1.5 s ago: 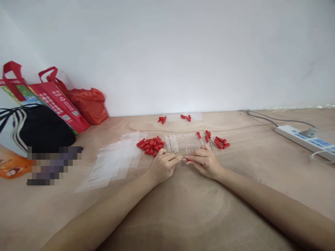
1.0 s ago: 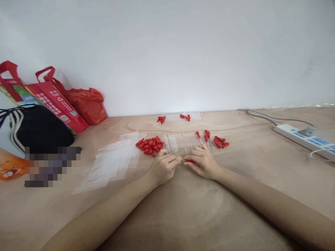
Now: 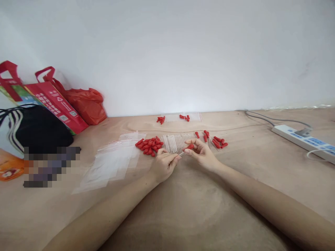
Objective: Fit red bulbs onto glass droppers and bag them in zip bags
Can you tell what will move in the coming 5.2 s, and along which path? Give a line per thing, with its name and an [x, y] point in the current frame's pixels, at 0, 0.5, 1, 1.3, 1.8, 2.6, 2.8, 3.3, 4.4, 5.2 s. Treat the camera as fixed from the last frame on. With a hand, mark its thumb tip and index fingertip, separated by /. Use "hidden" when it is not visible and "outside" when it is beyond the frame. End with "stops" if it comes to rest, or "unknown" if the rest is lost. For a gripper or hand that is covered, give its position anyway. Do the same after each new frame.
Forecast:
red rubber bulb: [190, 147] [207, 127] [207, 132] hidden hidden hidden hidden hidden hidden hidden
glass dropper tube: [181, 154] [208, 139] [210, 143] hidden hidden hidden hidden hidden hidden hidden
red rubber bulb: hidden hidden hidden hidden hidden [221, 168] [221, 168] [221, 168] [177, 157] [175, 160]
glass dropper tube: hidden hidden hidden hidden hidden hidden hidden hidden [192, 149] [184, 159]
left hand: [179, 157]/[178, 163] [181, 160]/[182, 162] [181, 159]/[181, 164] [181, 159]/[181, 164] [180, 159]/[181, 163] [181, 160]/[181, 163] [181, 160]/[181, 163] [181, 160]/[181, 163] [176, 159]/[182, 156] [179, 159]/[179, 161]
right hand: [186, 151]/[185, 144] [205, 129]/[205, 128] [203, 131]/[205, 130] [198, 140]/[204, 144] [203, 140]/[205, 142] [207, 139]/[207, 139] [208, 139]/[207, 139] [204, 140]/[206, 141] [197, 156]/[191, 151] [191, 163]/[183, 160]

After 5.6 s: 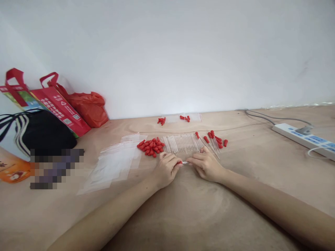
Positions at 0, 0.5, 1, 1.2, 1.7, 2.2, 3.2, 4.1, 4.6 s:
red rubber bulb: [180, 163] [180, 165] [193, 135] [207, 133] [208, 135] [208, 135] hidden hidden hidden
glass dropper tube: [186, 162] [186, 165] [201, 140] [213, 142] hidden hidden hidden hidden hidden
glass dropper tube: hidden hidden hidden hidden hidden hidden [199, 139] [172, 151] [173, 154]
left hand: [182, 164]/[181, 166] [182, 165]/[182, 167] [178, 159]/[177, 147] [179, 162]/[180, 155] [179, 162]/[180, 159] [179, 162]/[180, 160] [180, 160]/[182, 157] [174, 152]/[178, 151] [176, 154]/[180, 153]
right hand: [192, 163]/[187, 164] [189, 165]/[186, 168] [202, 144]/[198, 142] [208, 138]/[209, 139] [211, 144]/[214, 144] [214, 156]/[216, 153] [200, 140]/[202, 145] [230, 144]/[226, 143] [231, 144]/[227, 143]

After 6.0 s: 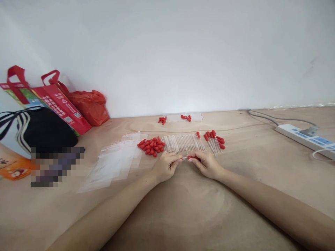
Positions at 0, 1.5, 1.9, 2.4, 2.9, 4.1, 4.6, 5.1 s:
red rubber bulb: [192, 160] [215, 127] [210, 132] hidden hidden hidden hidden hidden
glass dropper tube: [184, 158] [216, 139] [213, 144] hidden hidden hidden hidden hidden
red rubber bulb: [222, 146] [222, 146] [222, 146] [222, 146] [222, 146] [222, 146] [222, 146] [229, 143]
glass dropper tube: hidden hidden hidden hidden hidden [177, 155] [172, 146] [173, 149]
left hand: [181, 160]/[184, 162] [183, 162]/[186, 160] [184, 162]/[186, 163] [184, 163]/[185, 164] [184, 163]/[185, 164] [173, 146]/[177, 151] [172, 149]/[177, 147] [174, 151]/[178, 149]
right hand: [190, 160]/[187, 161] [214, 130]/[214, 124] [209, 133]/[208, 129] [199, 138]/[204, 143] [204, 137]/[208, 139] unknown

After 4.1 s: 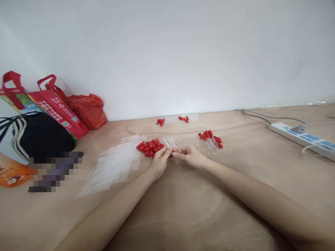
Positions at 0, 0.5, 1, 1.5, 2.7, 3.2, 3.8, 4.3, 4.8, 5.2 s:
red rubber bulb: [220, 146] [220, 146] [226, 143] [190, 151] [189, 161] [188, 162] [201, 134] [204, 130] hidden hidden
glass dropper tube: [175, 156] [170, 147] [172, 150] [179, 154] [182, 160] [181, 162] [192, 146] [207, 141] hidden hidden
left hand: [171, 147]/[176, 152] [170, 150]/[175, 148] [173, 152]/[176, 150] [177, 156]/[180, 155] [180, 162]/[183, 162] [179, 163]/[183, 164] [179, 158]/[180, 148] [181, 160]/[184, 156] [181, 160]/[184, 158] [181, 159]/[183, 155]

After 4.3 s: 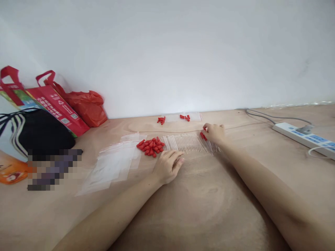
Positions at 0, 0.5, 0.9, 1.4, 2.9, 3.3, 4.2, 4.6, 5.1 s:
red rubber bulb: [220, 141] [220, 141] [220, 141] [220, 141] [188, 151] [192, 155] [191, 162] [190, 162] [196, 141]
glass dropper tube: hidden hidden [200, 141] [175, 150] [179, 152] [182, 155] [184, 161] [183, 162] [184, 147]
left hand: [182, 160]/[185, 156] [182, 160]/[185, 158] [181, 159]/[184, 155] [174, 153]/[179, 150] [177, 154]/[180, 153] [180, 157]/[183, 154] [181, 162]/[187, 162] [181, 162]/[187, 162] [180, 156]/[181, 147]
right hand: [203, 130]/[204, 129] [202, 139]/[203, 141] [200, 139]/[200, 141] [174, 152]/[176, 153] [192, 154]/[186, 151] [188, 157]/[186, 156] [188, 164]/[186, 163] [186, 164]/[185, 164] [192, 143]/[191, 140]

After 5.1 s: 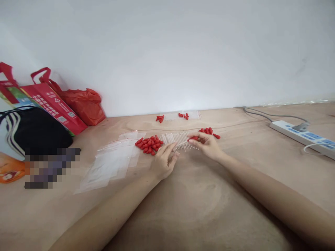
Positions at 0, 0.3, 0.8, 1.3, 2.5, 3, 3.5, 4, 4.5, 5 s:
red rubber bulb: [194, 139] [205, 124] [197, 130] [198, 134] stops
glass dropper tube: [182, 144] [199, 138] [200, 141] hidden [203, 144] [203, 144] hidden hidden hidden hidden
red rubber bulb: [217, 136] [217, 136] [217, 136] [217, 136] [217, 136] [216, 129] [188, 152] [189, 154] [188, 158] [187, 158]
glass dropper tube: hidden hidden hidden [198, 144] [174, 150] [175, 152] [179, 153] [180, 154] [181, 156] [180, 158]
left hand: [178, 154]/[179, 145] [177, 153]/[178, 147] [177, 155]/[179, 152] [178, 155]/[179, 155] [176, 153]/[178, 151] [176, 154]/[179, 152] [177, 154]/[181, 152] [178, 156]/[184, 153] [177, 159]/[183, 158] [178, 159]/[182, 160]
right hand: [190, 141]/[189, 138] [202, 124]/[201, 123] [197, 131]/[196, 128] [197, 140]/[199, 140] [217, 133]/[220, 133] [213, 133]/[210, 131] [191, 153]/[184, 151] [188, 156]/[183, 154] [187, 160]/[184, 158] [184, 160]/[183, 158]

